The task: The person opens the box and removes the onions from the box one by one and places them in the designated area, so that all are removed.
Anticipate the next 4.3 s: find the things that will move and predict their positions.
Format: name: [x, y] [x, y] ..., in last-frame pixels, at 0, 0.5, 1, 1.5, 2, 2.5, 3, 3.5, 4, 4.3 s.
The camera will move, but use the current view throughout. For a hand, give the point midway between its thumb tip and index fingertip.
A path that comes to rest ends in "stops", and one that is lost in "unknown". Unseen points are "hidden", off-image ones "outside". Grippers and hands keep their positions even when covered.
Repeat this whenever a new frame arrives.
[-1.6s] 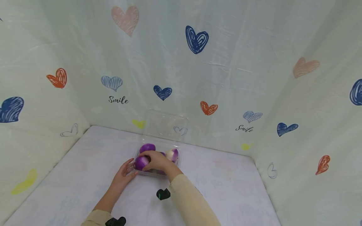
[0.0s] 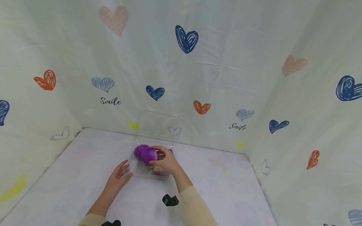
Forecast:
purple onion: [149, 156] [165, 153] [177, 152] [187, 153] [188, 157] [184, 158] stops
right hand: [147, 156] [163, 153] [176, 151] [186, 154] [188, 158] [184, 158] [182, 158] [182, 160] [183, 160] [185, 158]

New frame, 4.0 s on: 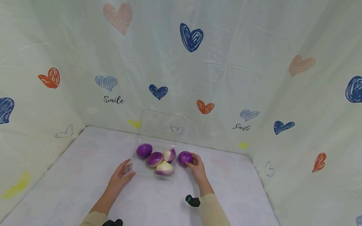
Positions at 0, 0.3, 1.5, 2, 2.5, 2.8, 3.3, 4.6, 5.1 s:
right hand: [186, 160] [188, 159] [177, 154] [166, 161] [161, 167] stops

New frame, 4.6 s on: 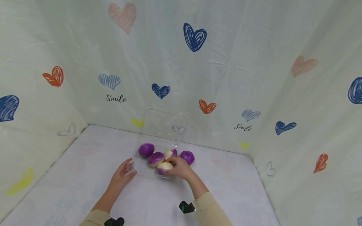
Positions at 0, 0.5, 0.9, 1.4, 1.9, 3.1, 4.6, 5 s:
white and purple onion: [165, 168] [166, 167] [171, 162] [182, 157] [194, 154] [204, 160] stops
right hand: [162, 170] [164, 168] [168, 164] [181, 158] [193, 155] [202, 161] [199, 162] [199, 162]

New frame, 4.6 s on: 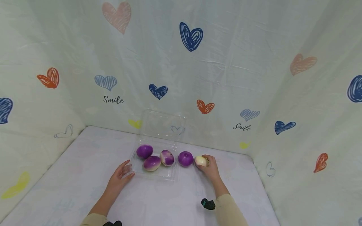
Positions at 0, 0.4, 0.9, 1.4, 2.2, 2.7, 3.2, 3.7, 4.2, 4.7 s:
right hand: [198, 163] [198, 163] [197, 164] [198, 163] [190, 154] [175, 155] [160, 159] [151, 163] [148, 165] [147, 166]

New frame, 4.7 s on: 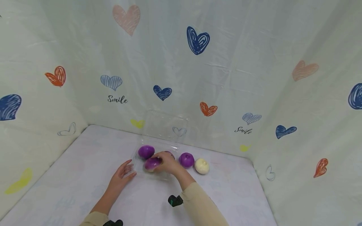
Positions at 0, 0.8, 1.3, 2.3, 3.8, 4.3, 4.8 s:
white and purple onion: [153, 164] [149, 166] [150, 166] [160, 163] [188, 167] [197, 170] [204, 173]
right hand: [149, 166] [146, 169] [147, 169] [159, 163] [185, 164] [194, 165] [201, 167]

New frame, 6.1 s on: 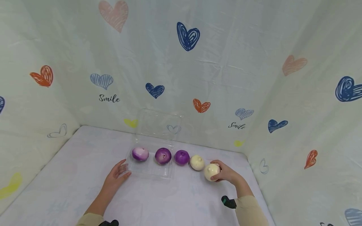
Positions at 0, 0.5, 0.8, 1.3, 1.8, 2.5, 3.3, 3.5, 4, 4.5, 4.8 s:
right hand: [209, 173] [210, 170] [211, 169] [212, 166] [211, 166] [211, 167] [212, 160] [209, 157] [194, 155] [182, 153] [174, 153]

